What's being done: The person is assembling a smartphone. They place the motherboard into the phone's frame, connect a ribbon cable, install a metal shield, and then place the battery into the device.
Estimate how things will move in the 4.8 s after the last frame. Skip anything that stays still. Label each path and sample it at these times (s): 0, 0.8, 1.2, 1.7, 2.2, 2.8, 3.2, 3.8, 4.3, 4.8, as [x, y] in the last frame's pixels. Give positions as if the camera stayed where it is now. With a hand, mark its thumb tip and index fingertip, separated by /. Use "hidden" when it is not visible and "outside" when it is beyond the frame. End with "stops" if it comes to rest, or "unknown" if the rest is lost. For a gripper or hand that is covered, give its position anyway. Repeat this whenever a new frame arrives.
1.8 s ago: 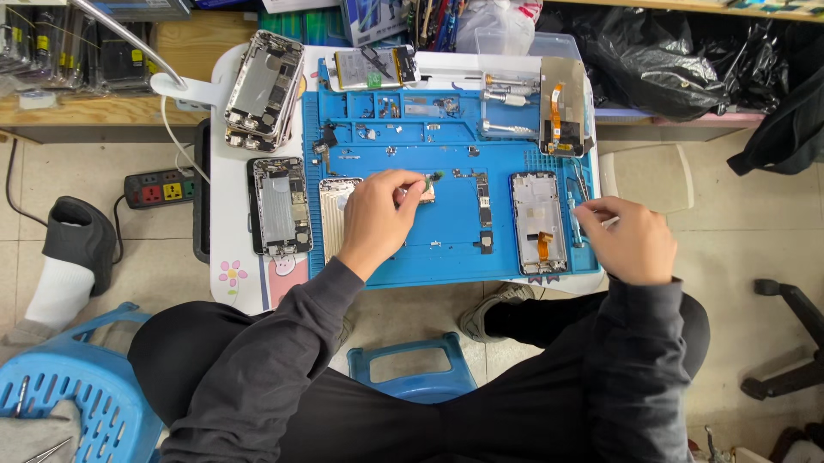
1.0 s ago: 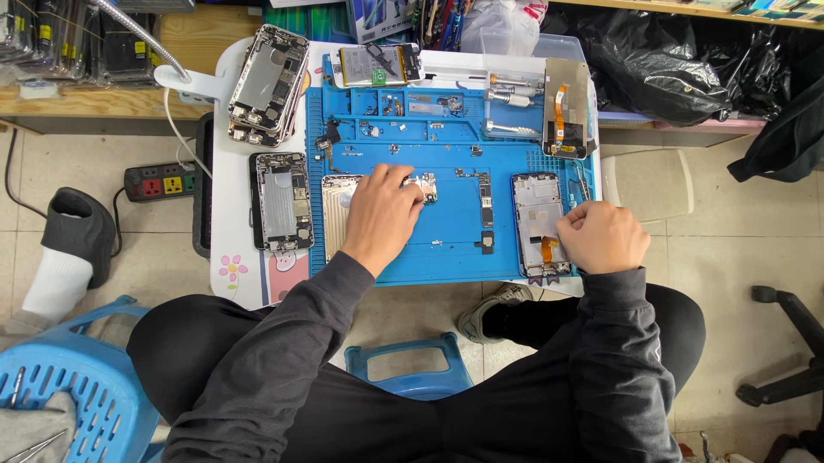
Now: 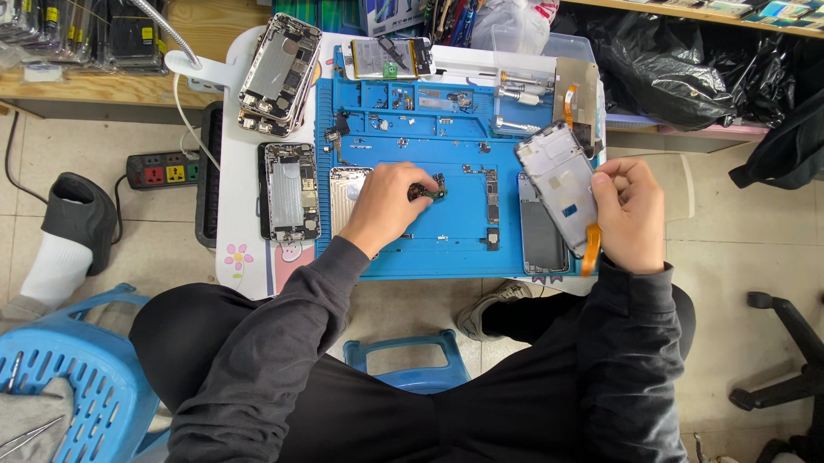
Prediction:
silver phone midframe with orange ribbon cable: [563, 190] [431, 199] [425, 199] [421, 201] [434, 204] stops
small green circuit board: [427, 192] [324, 201] [299, 188] [290, 185] [291, 179] [449, 184] [496, 190] [503, 189] [482, 199] [477, 197]
motherboard with copper shield: [426, 188] [314, 211] [290, 199] stops
left hand: [427, 196]/[435, 189] [331, 205]/[329, 195] [301, 194]/[299, 184] [293, 193]/[284, 179] [290, 188]/[283, 178] [447, 198]/[442, 189] [482, 209]/[481, 191] [458, 209]/[456, 199] stops
right hand: [605, 177]/[603, 174] [447, 174]/[442, 172] [437, 175]/[435, 175] [433, 180]/[432, 180] [482, 156]/[481, 156] [485, 190]/[475, 180] [504, 180]/[500, 173] [512, 185]/[506, 172] [495, 190]/[485, 180] [490, 188]/[480, 180]

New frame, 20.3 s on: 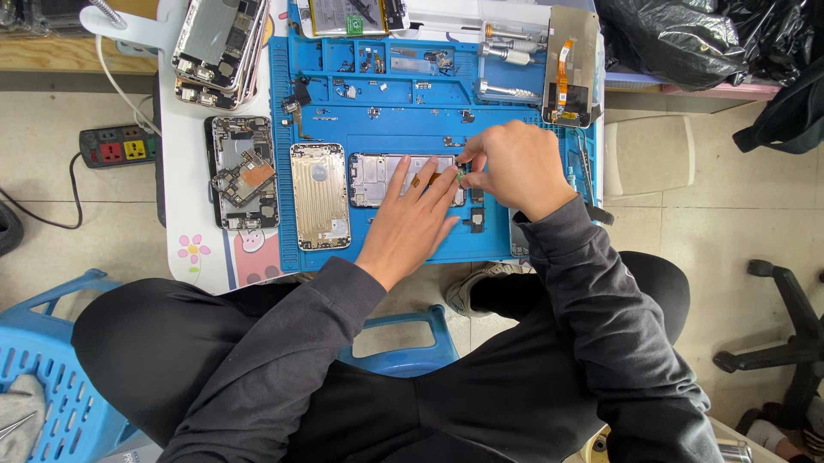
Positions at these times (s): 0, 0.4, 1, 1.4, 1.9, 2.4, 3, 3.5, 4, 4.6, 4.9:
black speaker cover piece: [359, 8] [359, 8] [359, 8] [359, 8] [356, 2] outside [479, 163] [489, 180] [466, 183] stops
left hand: [459, 215]/[456, 184] [457, 211]/[456, 182] [454, 205]/[455, 182] [463, 209]/[456, 183] [466, 210]/[457, 165] [469, 213]/[455, 179] [468, 220]/[459, 183] [461, 214]/[458, 179] [461, 215]/[455, 182] [457, 224]/[452, 186] [459, 225]/[451, 187]
right hand: [467, 182]/[468, 161] [472, 178]/[470, 170] [474, 171]/[469, 163] [454, 143]/[455, 139] outside [359, 2]/outside [481, 189]/[480, 169] [493, 192]/[499, 166] [473, 183]/[469, 168] [465, 177]/[467, 162] [465, 178]/[464, 164]

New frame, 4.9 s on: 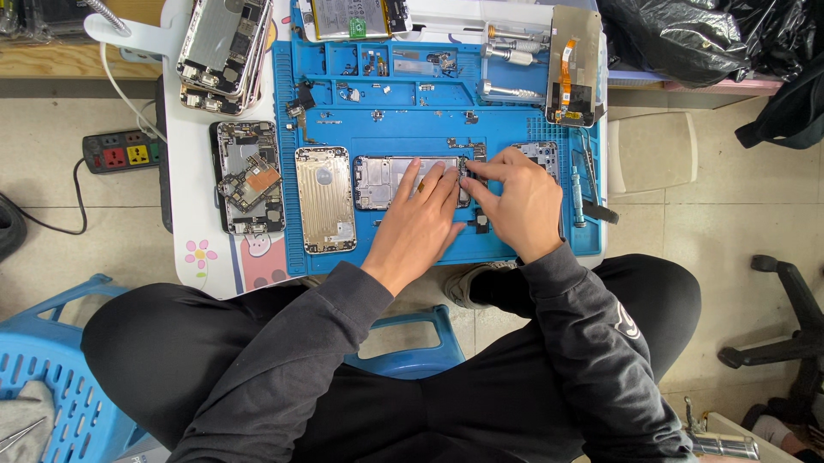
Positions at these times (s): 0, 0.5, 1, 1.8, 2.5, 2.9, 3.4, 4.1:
left hand: [463, 224]/[455, 186] [463, 224]/[456, 186] [462, 221]/[454, 188] [462, 219]/[456, 184] [458, 217]/[456, 184] [463, 220]/[458, 186] [461, 216]/[458, 188] [448, 214]/[461, 186]
right hand: [468, 177]/[468, 163] [466, 181]/[466, 167] [463, 198]/[461, 173] [465, 199]/[463, 178] [462, 198]/[460, 169] [460, 197]/[465, 172] [468, 197]/[471, 179] [471, 187]/[472, 179]

